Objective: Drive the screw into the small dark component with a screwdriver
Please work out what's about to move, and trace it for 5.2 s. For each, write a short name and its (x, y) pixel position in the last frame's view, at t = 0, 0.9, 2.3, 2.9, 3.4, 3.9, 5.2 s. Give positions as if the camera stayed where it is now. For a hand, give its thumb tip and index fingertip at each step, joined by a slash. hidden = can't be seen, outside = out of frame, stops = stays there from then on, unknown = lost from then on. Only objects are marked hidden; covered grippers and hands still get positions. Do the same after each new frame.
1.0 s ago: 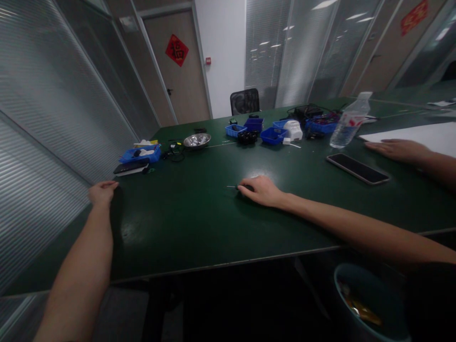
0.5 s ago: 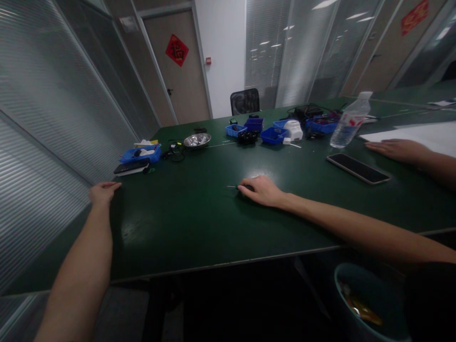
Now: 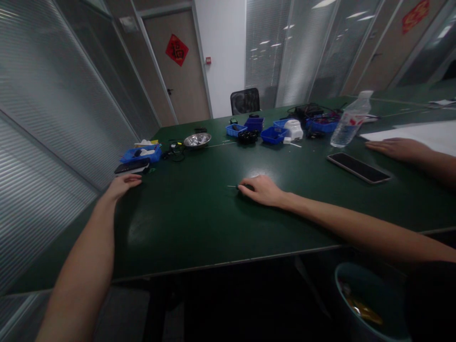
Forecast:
small black component: (140, 180) (228, 193) (224, 193) (224, 195) (225, 196) (225, 196) (144, 182)
left hand: (146, 181)/(141, 179) (228, 196)/(232, 179) (222, 195)/(224, 192) (224, 197)/(225, 194) (225, 197)/(226, 196) (225, 200)/(229, 180) (146, 185)/(146, 181)
right hand: (240, 188)/(240, 189) (240, 192)/(238, 190) (241, 195)/(238, 188) (242, 198)/(237, 190) (240, 199)/(235, 191) (241, 194)/(237, 186) (242, 184)/(242, 179)

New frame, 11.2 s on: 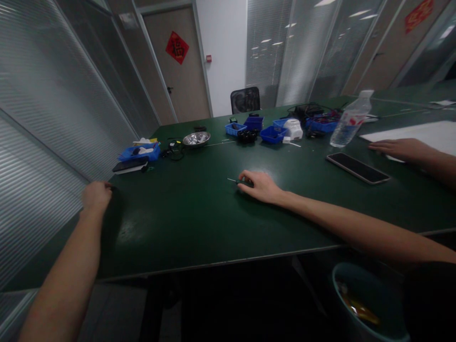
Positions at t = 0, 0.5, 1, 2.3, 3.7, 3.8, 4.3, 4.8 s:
small dark-handled screwdriver: (240, 181) (241, 182) (241, 182) (240, 182) (236, 202) (236, 202) (234, 204) (232, 205)
small black component: (113, 188) (113, 187) (117, 186) (146, 179) (215, 206) stops
left hand: (111, 189)/(111, 188) (113, 189)/(112, 188) (117, 187)/(117, 185) (149, 183)/(149, 177) (212, 208)/(215, 205) stops
right hand: (240, 186)/(240, 181) (240, 186)/(240, 182) (240, 186)/(240, 182) (240, 186)/(239, 183) (238, 208)/(234, 200) (238, 208)/(234, 200) (237, 209)/(231, 201) (235, 210)/(230, 202)

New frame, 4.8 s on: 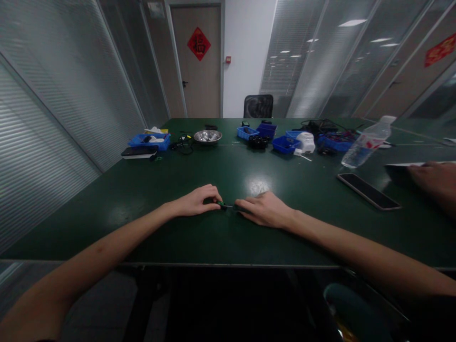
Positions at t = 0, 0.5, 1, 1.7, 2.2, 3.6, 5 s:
small dark-handled screwdriver: (239, 208) (237, 209) (237, 212) (236, 210) (236, 210) (254, 182) (249, 188)
tiny green circuit board: (222, 202) hidden hidden (224, 249) stops
left hand: (220, 208)/(221, 206) (221, 210)/(220, 210) (222, 215)/(222, 211) (222, 213)/(223, 210) (221, 220)/(231, 199) (216, 202)/(223, 202) unknown
right hand: (242, 213)/(237, 205) (240, 215)/(236, 206) (239, 219)/(235, 209) (239, 217)/(234, 207) (240, 217)/(234, 207) (252, 187)/(251, 183) (249, 192)/(248, 185)

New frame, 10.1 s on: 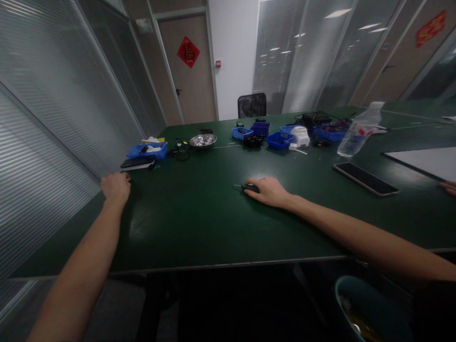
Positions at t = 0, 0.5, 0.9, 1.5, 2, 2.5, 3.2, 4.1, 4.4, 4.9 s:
small dark-handled screwdriver: (247, 187) (247, 187) (247, 187) (247, 187) (247, 187) (244, 195) (245, 198) stops
small black component: (130, 181) (131, 180) (131, 180) (130, 180) (144, 177) (225, 201) stops
left hand: (129, 180)/(128, 181) (131, 179)/(131, 179) (131, 178)/(130, 179) (131, 179)/(129, 180) (144, 178)/(145, 173) (223, 203)/(228, 191) (221, 207)/(222, 203) stops
right hand: (246, 192)/(245, 185) (246, 192)/(245, 185) (246, 192)/(245, 184) (247, 192)/(245, 185) (246, 192)/(245, 185) (245, 201)/(241, 194) (248, 204)/(244, 200) (247, 205)/(241, 198) stops

